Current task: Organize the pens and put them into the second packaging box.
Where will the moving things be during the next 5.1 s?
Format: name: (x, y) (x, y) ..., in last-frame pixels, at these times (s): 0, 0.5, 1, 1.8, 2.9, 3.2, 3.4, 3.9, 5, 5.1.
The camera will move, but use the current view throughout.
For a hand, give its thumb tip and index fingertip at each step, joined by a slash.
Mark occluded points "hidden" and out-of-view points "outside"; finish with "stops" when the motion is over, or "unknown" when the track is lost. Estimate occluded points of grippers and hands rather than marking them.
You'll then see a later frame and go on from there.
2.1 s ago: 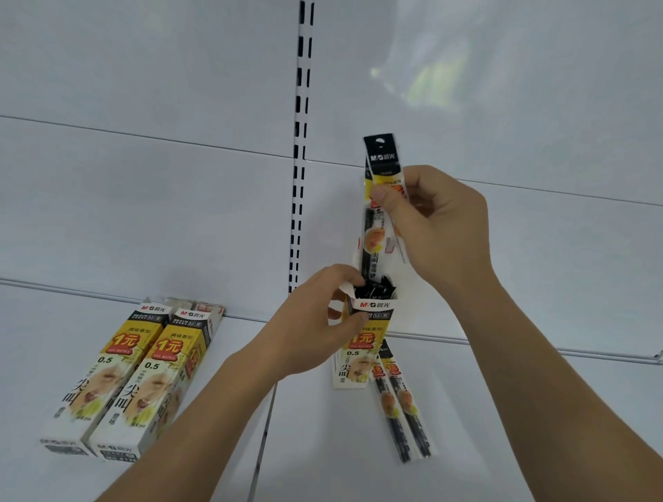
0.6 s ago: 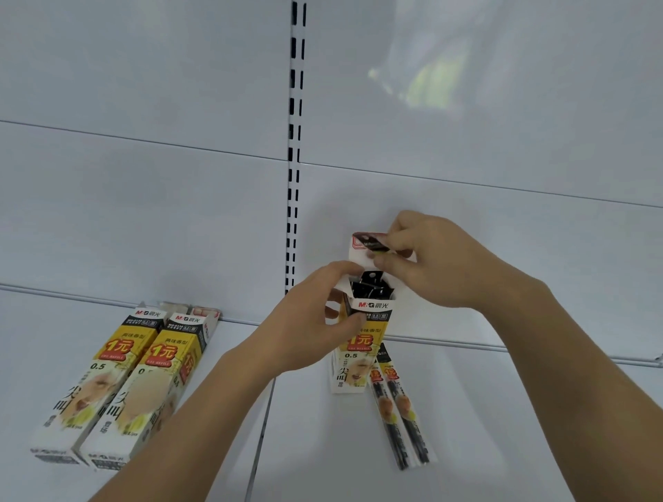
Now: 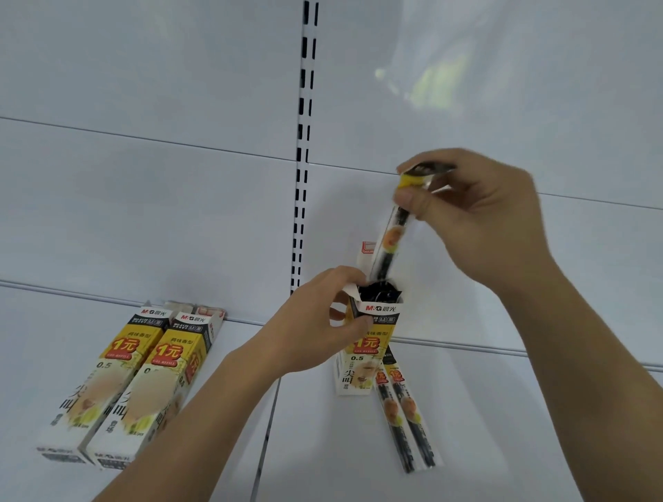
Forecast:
packaged black pen refills: (400, 217) (383, 272) (377, 285) (382, 287) hidden hidden hidden hidden hidden hidden
single pen refill packet: (411, 409) (411, 409) (411, 409) (411, 409) (411, 409) (416, 412) (431, 360) (395, 420) (462, 197) (450, 197)
single pen refill packet: (393, 414) (393, 414) (393, 414) (393, 414) (393, 414) (393, 414) (393, 414) (412, 453) (422, 201) (410, 203)
left hand: (369, 318)/(369, 283) (369, 319)/(364, 269) (367, 319)/(364, 267) (367, 326)/(368, 274) (365, 321)/(365, 270) (367, 323)/(364, 268) (367, 323)/(364, 267) (366, 324)/(365, 268) (367, 326)/(371, 284) (368, 326)/(373, 285)
right hand: (398, 197)/(402, 171) (391, 268)/(376, 255) (392, 275)/(374, 287) (387, 276)/(380, 279) (412, 335)/(409, 334) (404, 392)/(405, 382) (421, 341)/(428, 346) (377, 395)/(388, 392) (433, 187)/(426, 184) (424, 185)/(417, 181)

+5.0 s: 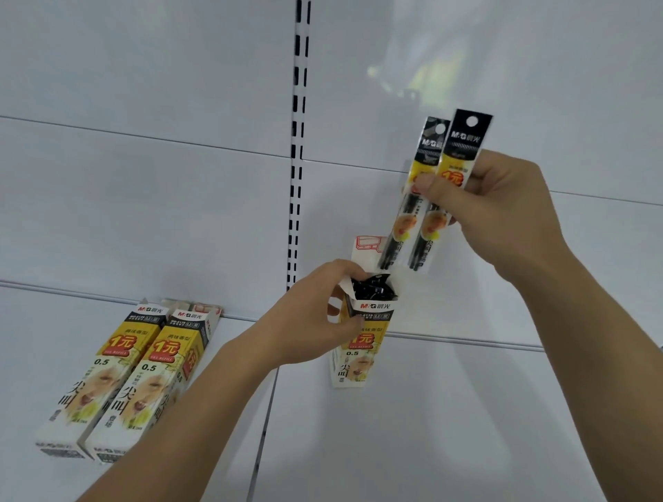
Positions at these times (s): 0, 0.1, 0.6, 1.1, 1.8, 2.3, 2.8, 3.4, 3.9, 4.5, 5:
single pen refill packet: (449, 188) (437, 188) (414, 245) (390, 231) (375, 255) (372, 260) (365, 256) (416, 214) (411, 205) (381, 247) (374, 264)
single pen refill packet: (412, 195) (401, 196) (385, 242) (381, 257) (369, 273) (367, 278) (371, 277) hidden hidden hidden hidden
left hand: (362, 319)/(366, 279) (363, 319)/(367, 279) (363, 319)/(366, 279) (361, 317)/(363, 271) (358, 317)/(360, 264) (359, 317)/(364, 263) (362, 317)/(365, 262) (362, 317)/(364, 263) (361, 317)/(365, 277) (360, 317)/(363, 269) (363, 317)/(364, 268)
right hand: (425, 182)/(418, 179) (415, 180)/(409, 176) (384, 248)/(400, 256) (377, 243)/(382, 249) (373, 270)/(368, 263) (374, 272)/(376, 276) (379, 266)/(375, 268) (414, 180)/(396, 211) (426, 182)/(424, 201) (396, 235)/(387, 230) (382, 255)/(367, 255)

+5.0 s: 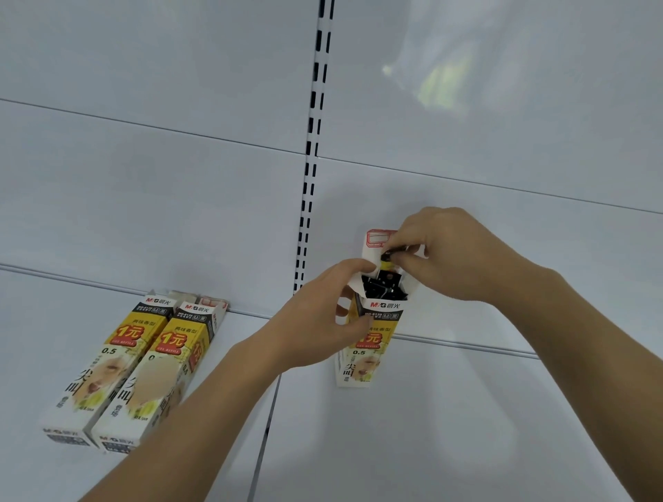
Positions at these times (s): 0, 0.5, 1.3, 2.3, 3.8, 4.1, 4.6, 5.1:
open yellow and white pen refill box: (370, 334) (369, 335) (369, 335) (371, 337) (381, 324) (395, 315) (399, 311) (397, 308)
left hand: (371, 318)/(374, 268) (370, 318)/(372, 268) (371, 318)/(372, 265) (373, 319)/(379, 267) (378, 306)/(379, 244) (392, 295)/(394, 237) (396, 295)/(376, 232) (401, 340)/(371, 307)
right hand: (393, 257)/(378, 256) (393, 266)/(391, 282) (393, 276)/(379, 286) (387, 319)/(370, 300) (402, 297)/(424, 223) (406, 324)/(443, 268) (403, 329)/(424, 286) (433, 363)/(451, 323)

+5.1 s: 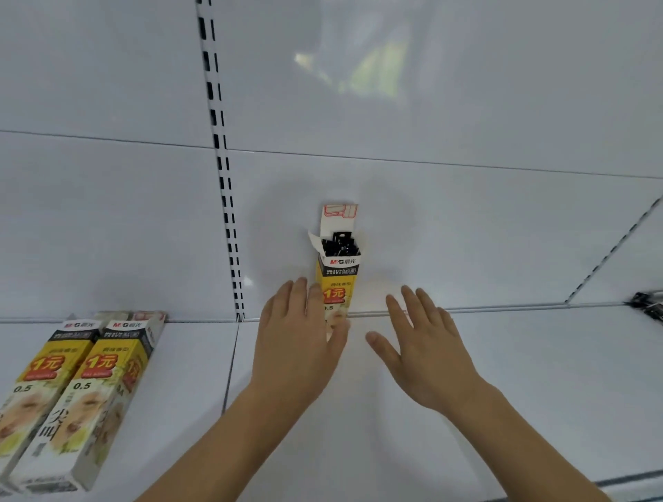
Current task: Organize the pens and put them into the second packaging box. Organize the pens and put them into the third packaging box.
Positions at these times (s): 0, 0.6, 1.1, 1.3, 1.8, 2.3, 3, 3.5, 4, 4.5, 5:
left hand: (343, 318)/(313, 293) (556, 390)/(508, 334) outside outside outside outside outside outside outside outside outside
right hand: (374, 334)/(390, 295) (597, 422)/(576, 361) outside outside outside outside outside outside outside outside outside

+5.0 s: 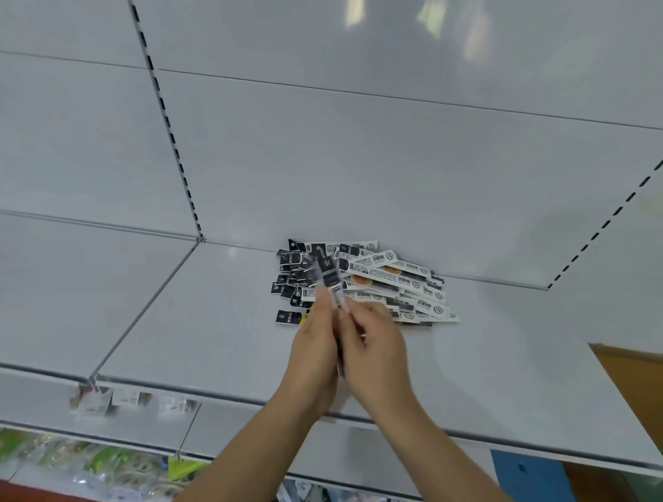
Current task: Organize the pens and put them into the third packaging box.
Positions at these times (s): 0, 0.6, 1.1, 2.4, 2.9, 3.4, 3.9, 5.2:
bunch of pen refill packets: (324, 285) (284, 302) (299, 285) (295, 297) (317, 282) (314, 284) (314, 280) (318, 285)
bunch of pen refill packets: hidden hidden hidden (348, 268) (386, 261) (389, 249) (382, 248) (383, 287)
left hand: (326, 294)/(358, 313) (296, 282)/(301, 301) (319, 282)/(332, 294) (309, 285)/(316, 300) (331, 271)/(338, 282) (328, 276)/(333, 288) (330, 269)/(334, 279) (334, 291)/(337, 288)
right hand: (343, 314)/(333, 310) (372, 319)/(371, 321) (346, 325)/(328, 300) (348, 286)/(364, 284) (376, 266)/(371, 273) (380, 269)/(382, 266) (372, 269)/(374, 258) (359, 301)/(363, 286)

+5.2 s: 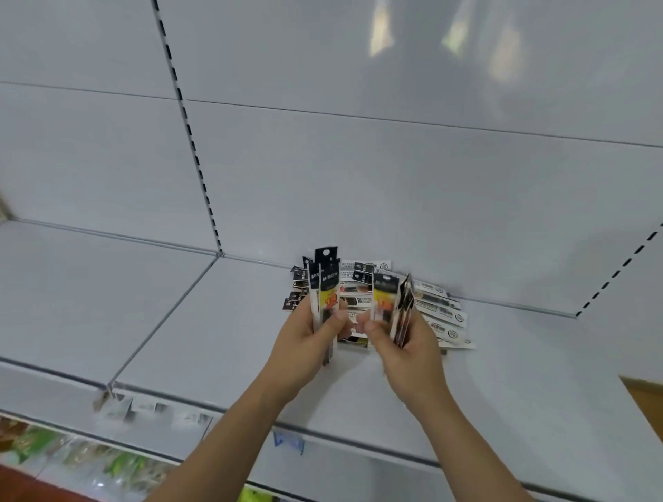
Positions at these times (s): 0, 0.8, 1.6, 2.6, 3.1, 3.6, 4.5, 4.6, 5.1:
bunch of pen refill packets: (326, 304) (309, 304) outside outside outside outside outside stops
bunch of pen refill packets: (392, 308) (373, 305) outside outside outside outside outside stops
left hand: (342, 310)/(346, 308) (297, 289)/(330, 326) outside outside outside outside outside outside outside
right hand: (367, 322)/(371, 306) (352, 309)/(354, 339) outside outside outside outside outside outside outside

